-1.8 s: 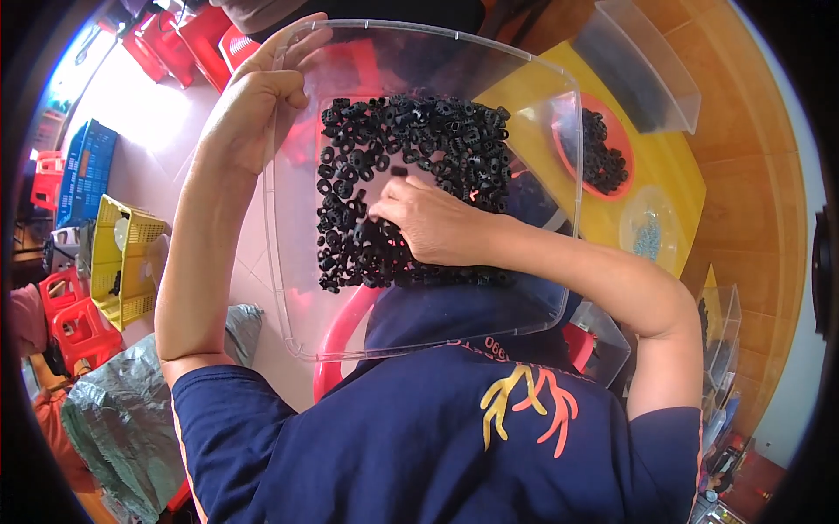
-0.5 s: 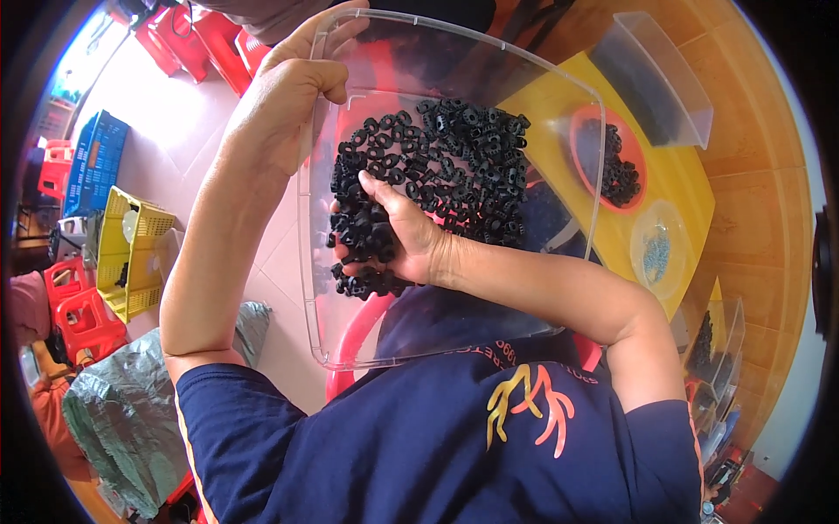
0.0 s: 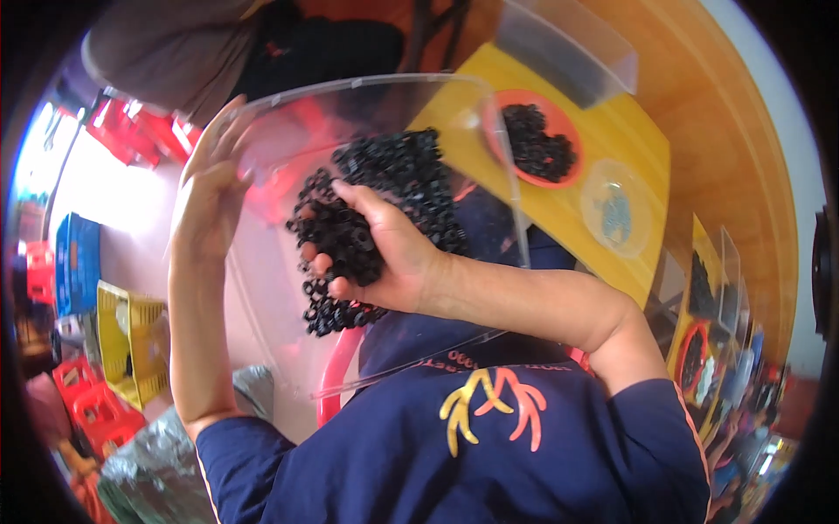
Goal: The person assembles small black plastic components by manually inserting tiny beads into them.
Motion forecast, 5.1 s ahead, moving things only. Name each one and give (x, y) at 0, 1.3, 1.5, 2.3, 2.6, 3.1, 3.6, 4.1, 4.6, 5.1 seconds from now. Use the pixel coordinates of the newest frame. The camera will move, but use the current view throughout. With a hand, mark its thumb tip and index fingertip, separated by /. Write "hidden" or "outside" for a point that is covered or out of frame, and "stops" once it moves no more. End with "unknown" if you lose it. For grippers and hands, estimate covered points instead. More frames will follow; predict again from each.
clear plastic bin of black parts: (376, 225) (373, 228) (362, 236) (354, 239) (351, 242) (337, 245) (349, 240) (394, 210) (403, 208) (406, 206)
handful of black plastic parts: hidden hidden hidden hidden hidden (308, 315) (325, 297) (395, 239) (570, 123) (561, 114)
left hand: (237, 169)/(241, 102) (237, 182)/(237, 111) (235, 191)/(235, 114) (236, 193)/(234, 118) (237, 199)/(233, 114) (235, 195)/(229, 110) (235, 193)/(234, 112) (253, 148)/(248, 94) (258, 160)/(244, 95) (262, 139)/(245, 93)
right hand: (343, 180)/(310, 213) (539, 60)/(526, 59) (365, 197)/(355, 186) (357, 275)/(373, 269) (333, 274)/(362, 284) (277, 272)/(284, 306) (308, 250)/(292, 288) (398, 172)/(357, 208) (589, 86)/(562, 83) (571, 91)/(554, 94)

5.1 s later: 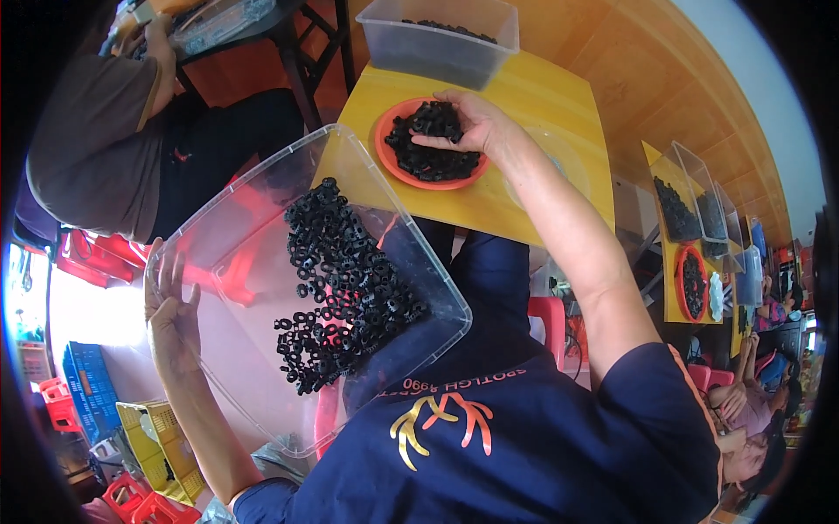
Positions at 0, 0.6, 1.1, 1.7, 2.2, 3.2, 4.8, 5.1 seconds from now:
clear plastic bin of black parts: (311, 286) (309, 289) (309, 304) (312, 308) (306, 309) (307, 292) (298, 277) (313, 149)
left hand: (172, 289)/(153, 244) (179, 306)/(153, 248) (180, 324)/(153, 262) (182, 330)/(154, 268) (180, 333)/(148, 277) (168, 306)/(151, 256) (148, 279)/(133, 227) unknown
right hand: (437, 95)/(422, 106) (464, 95)/(451, 99) (294, 288)/(286, 282) (302, 313)/(323, 302) (257, 356)/(280, 373) (260, 311)/(256, 348) (414, 236)/(405, 189) (516, 47)/(491, 35)

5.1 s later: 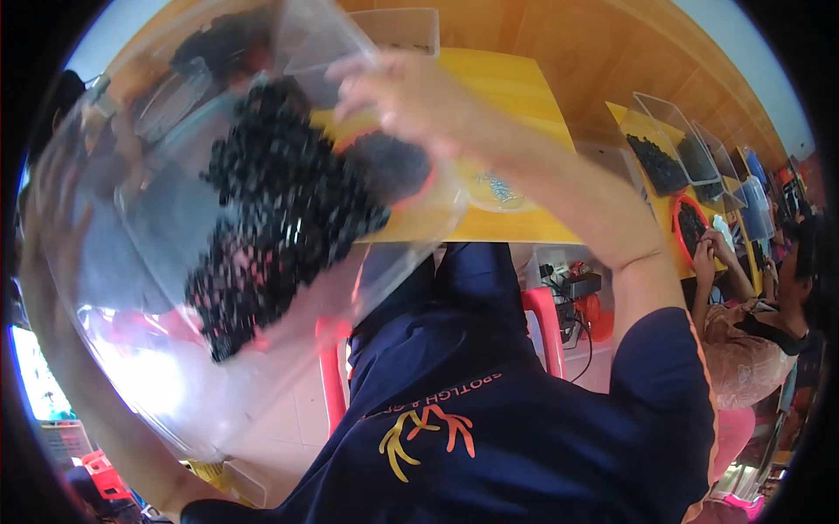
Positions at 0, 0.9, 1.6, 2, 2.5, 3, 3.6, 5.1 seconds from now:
clear plastic bin of black parts: (249, 223) (520, 66) (499, 75) (500, 84) stops
small black plastic housing: hidden hidden hidden hidden (377, 151) (389, 149) (422, 174) (475, 193)
left hand: (37, 219)/(53, 169) (324, 155)/(331, 153) (367, 137)/(374, 128) (346, 130)/(354, 120) (332, 158)/(335, 149) (385, 159)/(383, 144) (420, 182)/(424, 168) (471, 197)/(476, 187)
right hand: (344, 88)/(336, 79) (582, 56)/(583, 59) (556, 46)/(557, 54) (452, 89)/(449, 85) (382, 155)/(379, 147) (397, 148)/(389, 146) (452, 150)/(453, 143) (501, 205)/(505, 190)

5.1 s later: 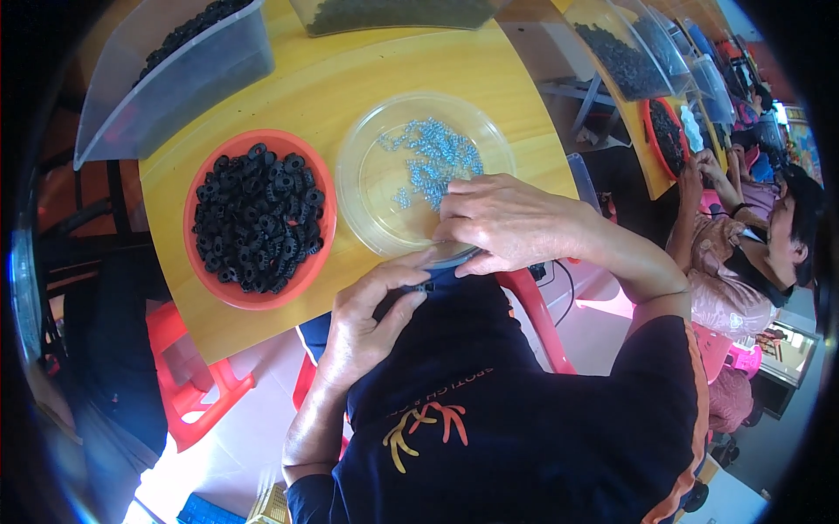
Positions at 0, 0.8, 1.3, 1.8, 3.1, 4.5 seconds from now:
clear round dish of tiny beads: (426, 179) (432, 140) stops
small black plastic housing: (422, 286) (413, 213) (397, 253) (340, 359) (285, 359) (271, 364)
tiny silvery bead: hidden (458, 196) (403, 252) hidden hidden hidden
left hand: (417, 294)/(420, 276) (413, 226)/(410, 203) (394, 268)/(390, 250) (338, 367)/(336, 352) (289, 369)/(281, 354) (275, 373)/(267, 360)
right hand: (468, 275)/(465, 235) (475, 201)/(464, 192) (421, 253)/(413, 243) (318, 338)/(311, 317) (291, 315)/(274, 298) (257, 321)/(242, 316)

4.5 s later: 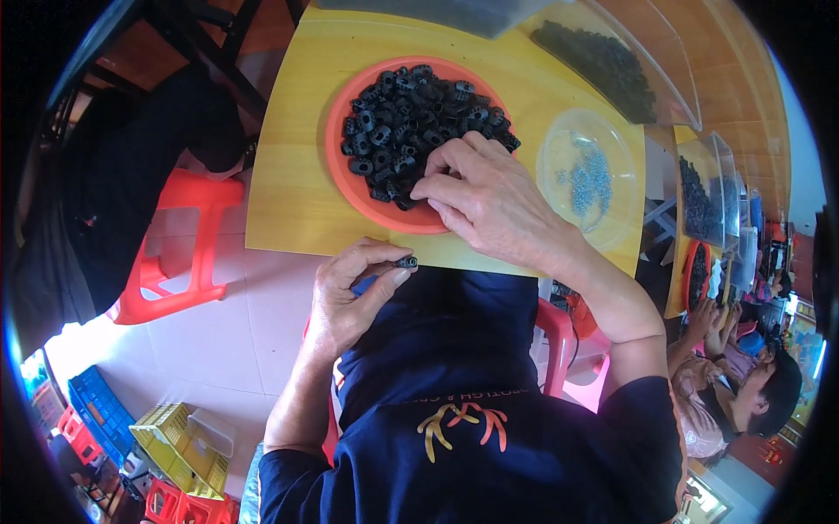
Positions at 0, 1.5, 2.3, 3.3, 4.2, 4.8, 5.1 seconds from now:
small black plastic housing: (406, 262) (415, 252) (411, 255) (407, 257) (406, 256) (405, 250) (434, 243)
small black plastic insert: hidden hidden hidden hidden hidden (433, 202) (471, 227)
left hand: (403, 274)/(406, 255) (413, 264)/(415, 244) (408, 267)/(410, 246) (403, 269)/(407, 249) (403, 269)/(407, 249) (401, 265)/(407, 240) (428, 260)/(429, 230)
right hand: (439, 208)/(428, 191) (475, 190)/(464, 179) (443, 191)/(442, 175) (448, 179)/(449, 166) (429, 193)/(424, 179) (445, 212)/(433, 198) (487, 228)/(468, 211)

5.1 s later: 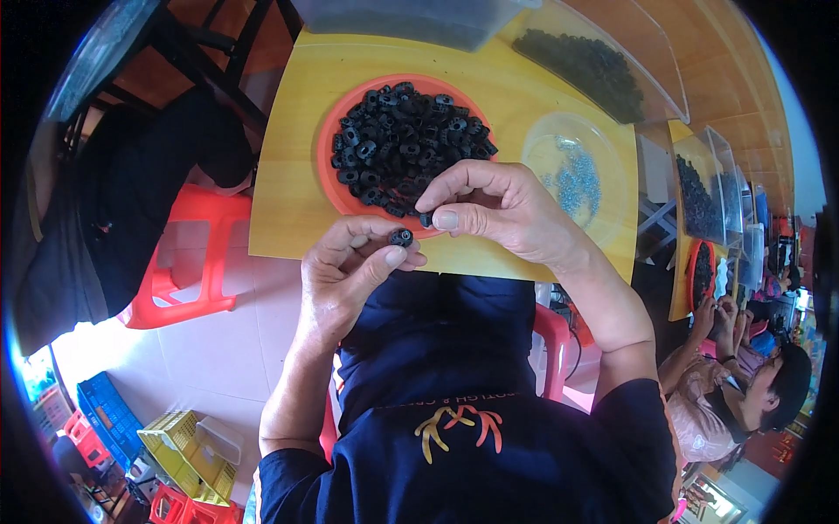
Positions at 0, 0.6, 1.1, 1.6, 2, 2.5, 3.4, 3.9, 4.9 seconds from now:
small black plastic housing: (401, 237) (439, 228) (432, 222) (427, 230) (440, 254) (473, 270) (474, 289) (502, 255) hidden
small black plastic insert: (426, 219) (461, 222) (456, 214) (438, 222) (450, 253) hidden hidden hidden hidden
left hand: (396, 252)/(397, 225) (430, 240)/(433, 219) (424, 233)/(425, 214) (420, 240)/(422, 220) (436, 260)/(439, 243) (469, 278)/(471, 265) (477, 302)/(490, 264) (480, 279)/(493, 216) (447, 279)/(455, 255)
right hand: (440, 218)/(425, 206) (468, 231)/(452, 215) (472, 216)/(451, 200) (454, 220)/(435, 212) (464, 261)/(468, 248) (491, 284)/(500, 278) (505, 281)/(452, 287) (528, 251)/(480, 241) (513, 215)/(528, 196)

